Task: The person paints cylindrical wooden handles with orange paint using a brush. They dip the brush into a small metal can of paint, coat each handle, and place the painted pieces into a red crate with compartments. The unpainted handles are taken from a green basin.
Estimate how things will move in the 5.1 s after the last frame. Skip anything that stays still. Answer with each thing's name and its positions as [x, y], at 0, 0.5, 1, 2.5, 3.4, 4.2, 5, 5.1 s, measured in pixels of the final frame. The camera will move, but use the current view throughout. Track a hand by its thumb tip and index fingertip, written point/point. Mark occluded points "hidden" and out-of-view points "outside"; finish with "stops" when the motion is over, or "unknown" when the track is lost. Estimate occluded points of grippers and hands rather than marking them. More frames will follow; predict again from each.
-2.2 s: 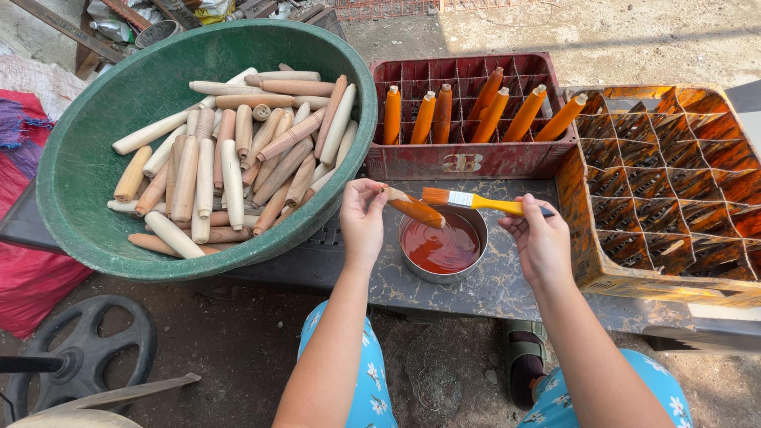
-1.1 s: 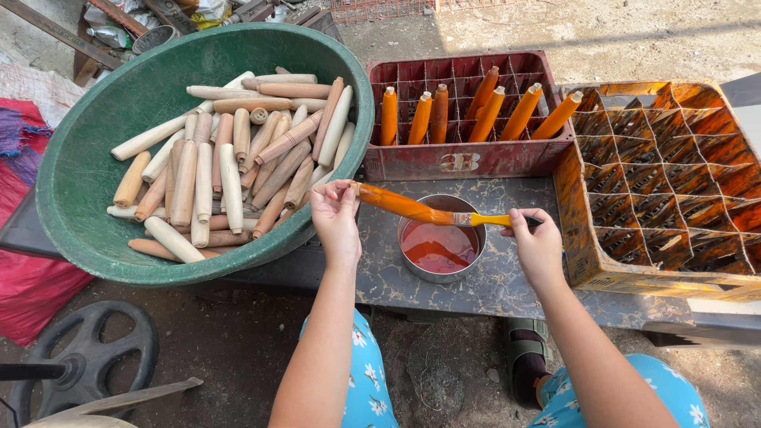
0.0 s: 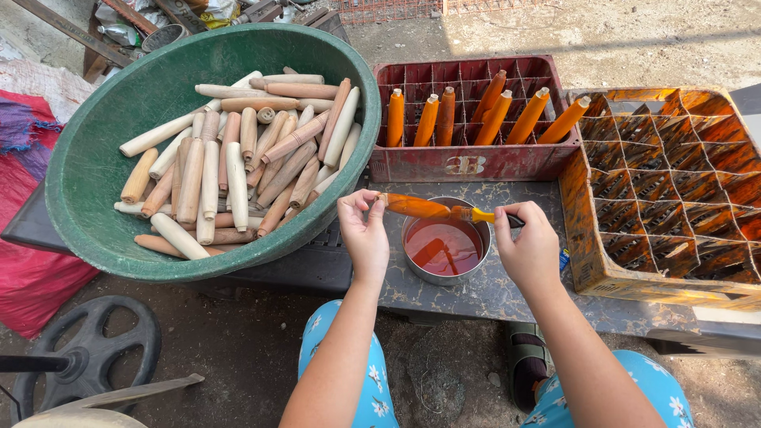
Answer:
yellow-handled paintbrush: [483, 216] [484, 219] [492, 210] [497, 206] [483, 212] [493, 215] [467, 234] [466, 235]
orange-painted wooden handle: [415, 207] [406, 207] [395, 203] [428, 216] [426, 226] [414, 216] [394, 222] [395, 222]
left hand: [382, 201]/[367, 207] [363, 198]/[348, 204] [351, 196]/[336, 203] [415, 202]/[399, 212] [411, 196]/[390, 206] [394, 192]/[375, 201] [359, 202]/[354, 199] [363, 201]/[357, 196]
right hand: [496, 211]/[502, 214] [494, 214]/[501, 215] [528, 200]/[524, 203] [544, 201]/[532, 206] [529, 205]/[521, 207] [516, 208]/[518, 213] [493, 220]/[490, 226] [492, 221]/[488, 227]

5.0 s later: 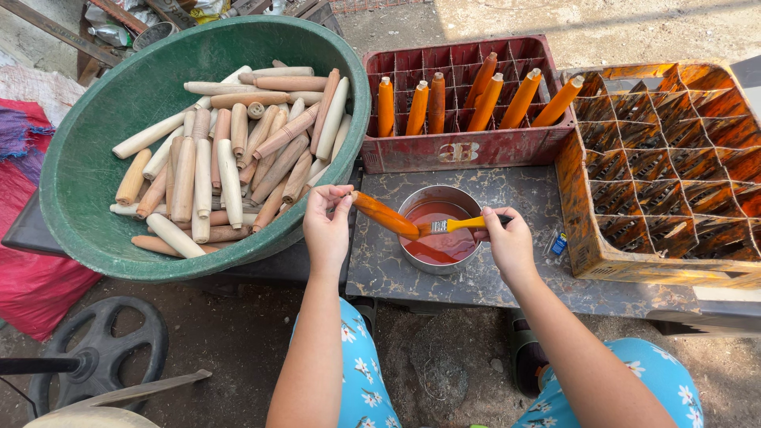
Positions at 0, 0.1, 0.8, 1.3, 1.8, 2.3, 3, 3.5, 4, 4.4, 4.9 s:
yellow-handled paintbrush: [461, 224] [460, 224] [468, 218] [480, 206] [473, 193] [476, 194] [472, 197] [476, 200] [468, 198] [470, 194] [471, 207]
orange-painted wooden handle: [385, 215] [385, 215] [388, 219] [390, 212] [430, 206] [425, 209] [421, 208] [422, 214] stops
left hand: [349, 196]/[343, 194] [352, 195]/[346, 190] [360, 198]/[348, 190] [359, 195]/[350, 192] [398, 185]/[388, 180] [400, 188]/[391, 183] [403, 191]/[399, 188] [399, 195]/[395, 167] [400, 195]/[387, 157] [399, 194]/[362, 149] [391, 193]/[368, 152]
right hand: [487, 208]/[485, 214] [486, 209]/[482, 215] [491, 203]/[490, 209] [509, 191]/[506, 196] [519, 185]/[507, 190] [523, 183]/[513, 190] [514, 185]/[505, 190] [517, 182]/[510, 189] [509, 183]/[502, 190] [515, 182]/[509, 187] [501, 191]/[501, 197]

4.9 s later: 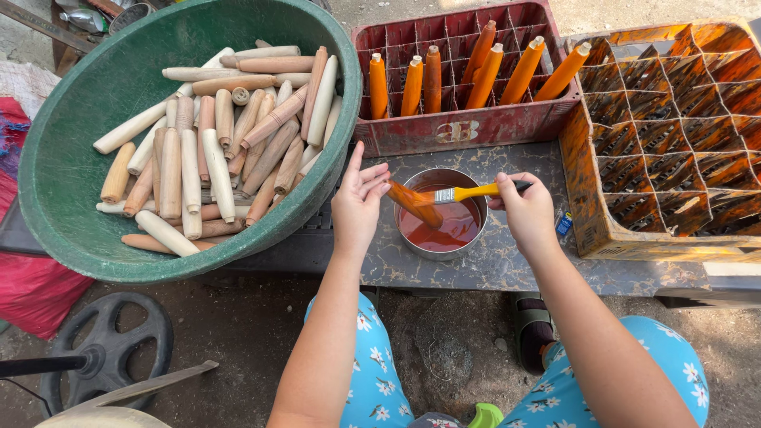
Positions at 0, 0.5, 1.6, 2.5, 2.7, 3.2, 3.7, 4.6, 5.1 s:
yellow-handled paintbrush: [470, 193] [470, 208] [450, 206] [459, 207] [446, 195] [461, 199] [469, 204] [471, 214] [491, 189]
left hand: [385, 183]/[358, 140] [381, 183]/[370, 155] [377, 181]/[365, 168] [374, 181]/[357, 175] [379, 181]/[360, 174] [374, 181]/[362, 167] [378, 189]/[382, 161] [369, 187]/[368, 164] [402, 184]/[418, 164]
right hand: [501, 174]/[501, 180] [478, 196]/[488, 199] [457, 190]/[468, 192] [464, 195]/[475, 197] [461, 191]/[469, 192] [482, 181]/[488, 187] [478, 186]/[489, 188] [477, 198]/[488, 202] [518, 171]/[521, 176]

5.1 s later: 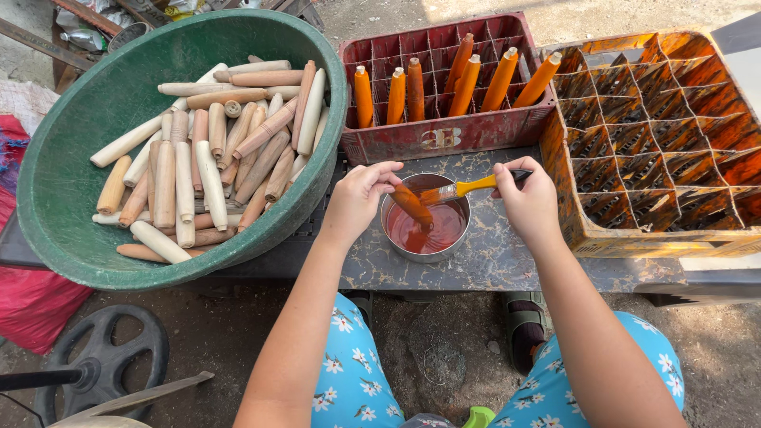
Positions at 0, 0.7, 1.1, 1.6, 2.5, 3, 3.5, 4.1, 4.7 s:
yellow-handled paintbrush: [471, 185] [471, 189] [473, 185] [481, 186] [480, 171] [486, 171] [488, 174] [472, 203] [470, 185]
orange-painted wooden handle: [410, 203] [409, 190] [395, 187] [411, 180] [401, 178] [416, 183] [407, 178] [424, 112] [431, 146]
left hand: [384, 182]/[398, 162] [390, 157]/[417, 135] [397, 146]/[392, 114] [412, 133]/[395, 110] [402, 131]/[376, 111] [420, 141]/[395, 119] [411, 146]/[394, 121] [426, 78]/[416, 53] [428, 100]/[422, 85]
right hand: [496, 167]/[499, 172] [499, 169]/[499, 176] [499, 171]/[503, 175] [511, 174]/[512, 178] [532, 167]/[523, 171] [535, 162]/[527, 168] [527, 161]/[524, 166] [485, 193]/[494, 192] [497, 169]/[497, 175]

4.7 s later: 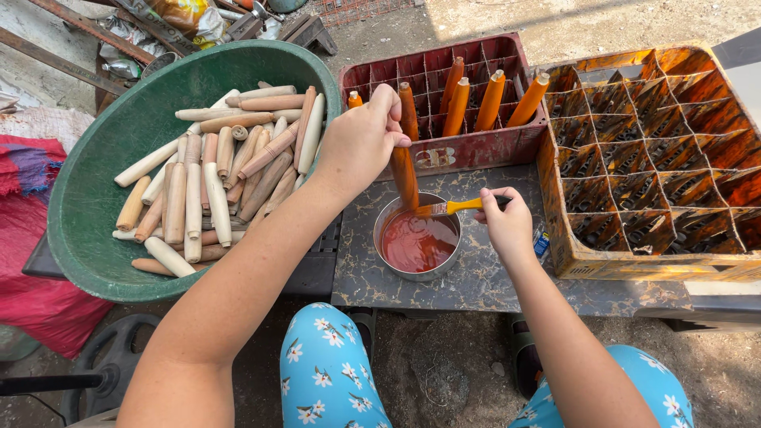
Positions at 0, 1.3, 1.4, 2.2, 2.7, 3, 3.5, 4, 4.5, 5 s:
orange-painted wooden handle: [404, 174] [388, 151] [390, 149] outside [447, 41] [447, 34] [448, 51] [458, 34] [451, 21] [430, 40]
left hand: [400, 130]/[392, 118] [390, 117]/[379, 101] [396, 119]/[385, 103] [438, 18]/[434, 2] [447, 14]/[447, 16] [435, 3]/[435, 10] [433, 25]/[436, 25] [438, 27]/[441, 15] [430, 8]/[436, 0] [403, 30]/[411, 26]
right hand: [484, 191]/[486, 196] [469, 196]/[476, 199] [466, 196]/[474, 198] [459, 202]/[468, 205] [458, 200]/[467, 202] [459, 201]/[468, 202] [459, 201]/[468, 203] [457, 201]/[466, 201] stops

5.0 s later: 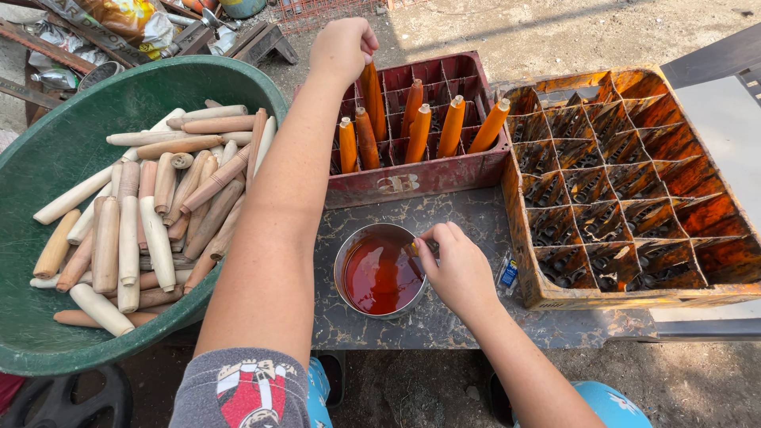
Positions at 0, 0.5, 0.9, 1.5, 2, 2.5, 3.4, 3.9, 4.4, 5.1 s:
yellow-handled paintbrush: [415, 247] [411, 249] [408, 252] [408, 252] [408, 253] stops
orange-painted wooden handle: [372, 99] [350, 124] stops
dark orange wooden handle: [366, 139] [366, 139] [366, 139] [366, 139] [364, 143] [364, 146] [327, 125] [333, 130] [333, 129] [319, 90]
bright orange wooden handle: [347, 145] [347, 145] [347, 145] [334, 150] [329, 153] [321, 158] stops
left hand: [362, 51]/[371, 47] [350, 91]/[354, 87] [347, 130]/[339, 111] [334, 126]/[321, 114] [375, 110]/[354, 101] [366, 122]/[357, 113] [322, 68]/[314, 65] [332, 73]/[320, 76] [327, 86]/[318, 74] [314, 49]/[300, 35]
right hand: [418, 244]/[428, 244] [415, 245]/[423, 245] [412, 248]/[423, 249] [411, 248]/[421, 248] stops

